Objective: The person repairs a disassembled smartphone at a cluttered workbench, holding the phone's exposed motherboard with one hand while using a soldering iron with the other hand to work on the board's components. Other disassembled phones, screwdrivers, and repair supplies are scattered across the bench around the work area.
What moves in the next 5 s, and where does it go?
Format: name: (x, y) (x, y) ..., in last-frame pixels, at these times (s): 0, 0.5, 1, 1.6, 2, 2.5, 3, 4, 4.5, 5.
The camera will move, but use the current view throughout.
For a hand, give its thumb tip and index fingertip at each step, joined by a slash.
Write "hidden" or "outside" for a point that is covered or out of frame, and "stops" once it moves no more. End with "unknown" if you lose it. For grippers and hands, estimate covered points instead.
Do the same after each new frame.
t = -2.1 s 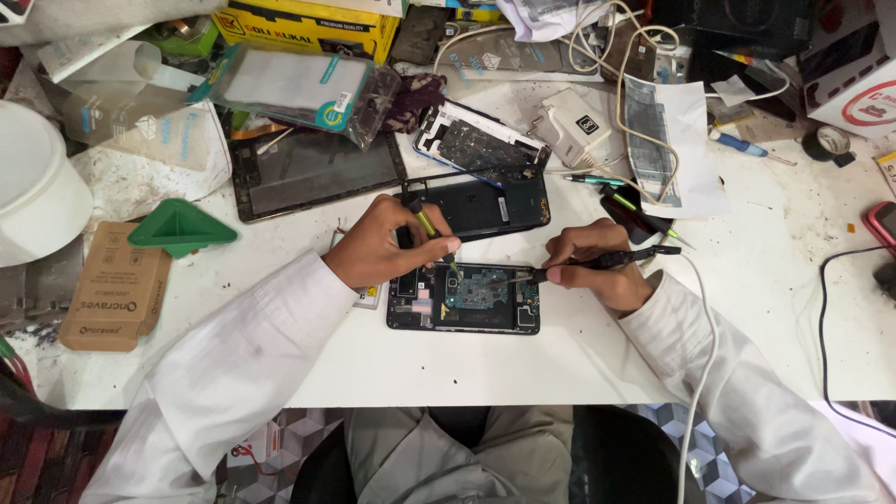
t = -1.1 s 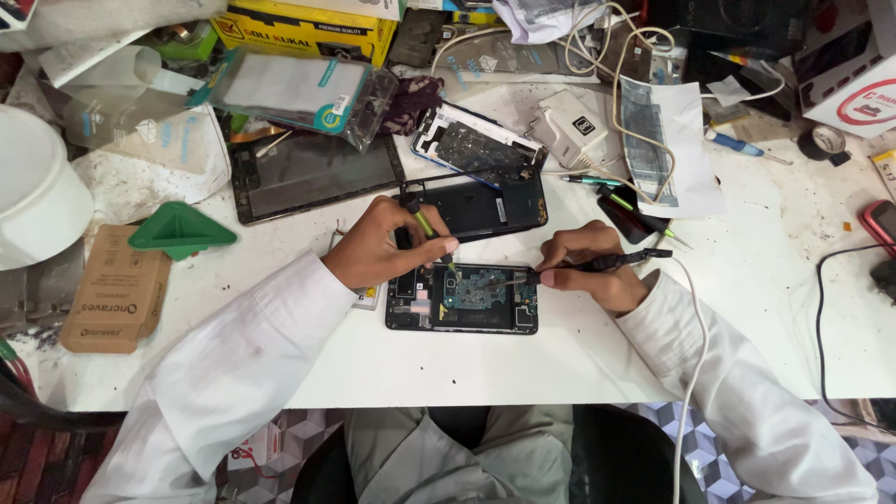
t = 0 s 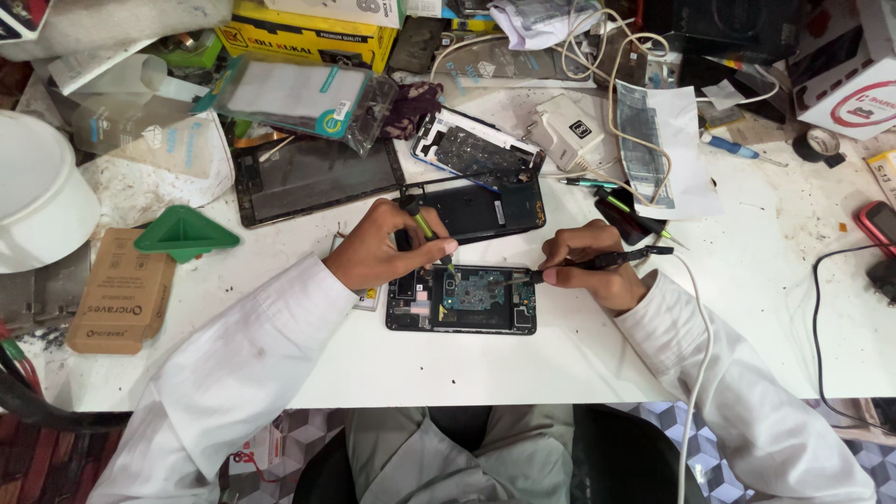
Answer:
left hand: (450, 248)/(420, 265) (439, 228)/(433, 238) (448, 243)/(425, 259) (451, 251)/(422, 269) stops

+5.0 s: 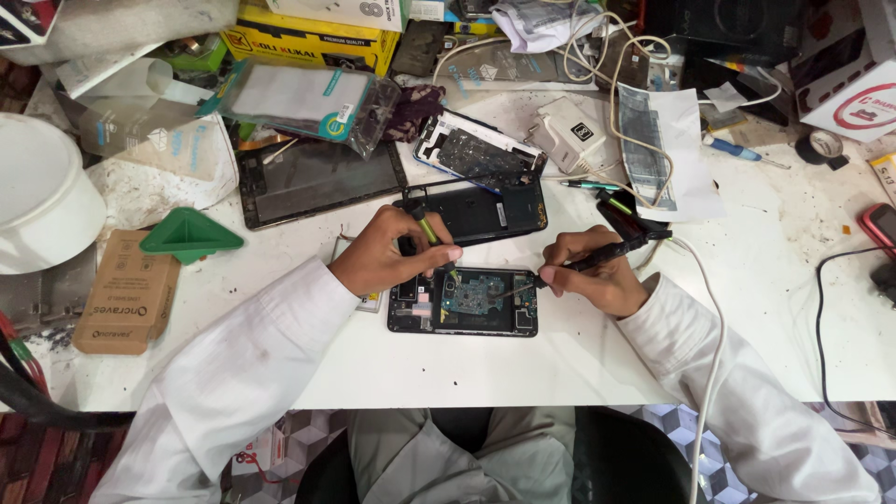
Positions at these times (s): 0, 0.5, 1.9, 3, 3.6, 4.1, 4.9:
black soldering iron with white cord: (599, 256) (602, 256) (602, 255) (600, 254) (627, 242) (632, 242) (640, 238)
left hand: (455, 255)/(423, 273) (449, 244)/(443, 252) (457, 252)/(422, 271) stops
right hand: (547, 273)/(565, 285) (550, 270)/(566, 282) (550, 267)/(566, 280) (548, 270)/(566, 284) (576, 265)/(593, 274) (582, 266)/(602, 272) (587, 259)/(606, 270)

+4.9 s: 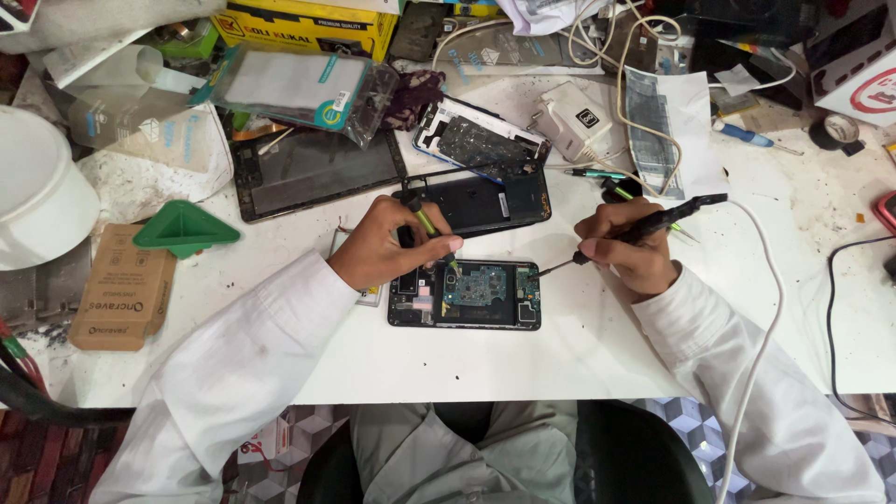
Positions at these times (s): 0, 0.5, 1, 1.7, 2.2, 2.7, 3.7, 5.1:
black soldering iron with white cord: (645, 227) (614, 238) (617, 238) (616, 236) (614, 238) (613, 238) (614, 246) (614, 247)
left hand: (456, 246)/(424, 267) (457, 247)/(426, 265) (457, 247)/(433, 263) (456, 246)/(423, 265) (456, 247)/(424, 267) (455, 244)/(423, 264) (455, 245)/(425, 265) (465, 266)/(466, 257)
right hand: (592, 249)/(611, 260) (560, 255)/(577, 268) (565, 254)/(578, 267) (562, 253)/(575, 261) (560, 252)/(577, 264) stops

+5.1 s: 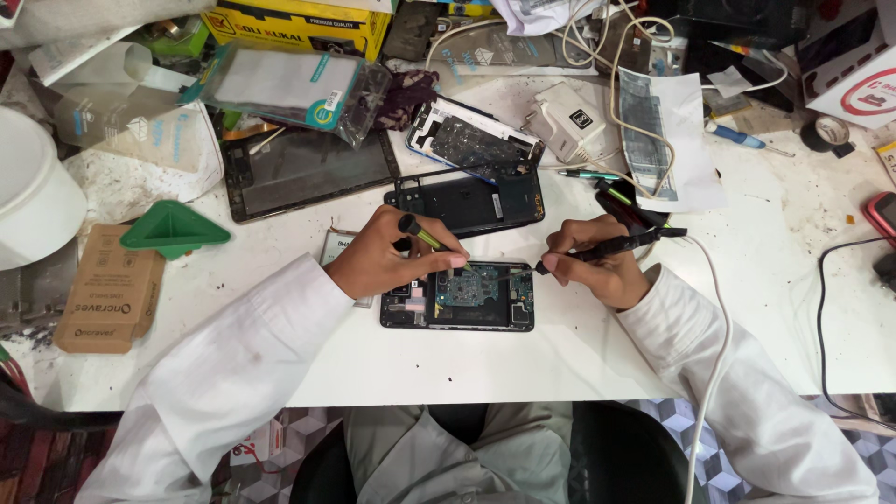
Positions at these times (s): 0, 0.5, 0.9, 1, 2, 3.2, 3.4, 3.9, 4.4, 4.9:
black soldering iron with white cord: (608, 248) (606, 246) (642, 235) (641, 235) (627, 242) (617, 240) (616, 238) (614, 244) stops
right hand: (551, 259)/(568, 270) (551, 257)/(568, 270) (584, 250)/(601, 262) (587, 252)/(604, 264) (570, 249)/(584, 265) (562, 249)/(576, 262) (561, 250)/(578, 263) (558, 254)/(573, 266) (559, 257)/(574, 269) (554, 261)/(571, 269)

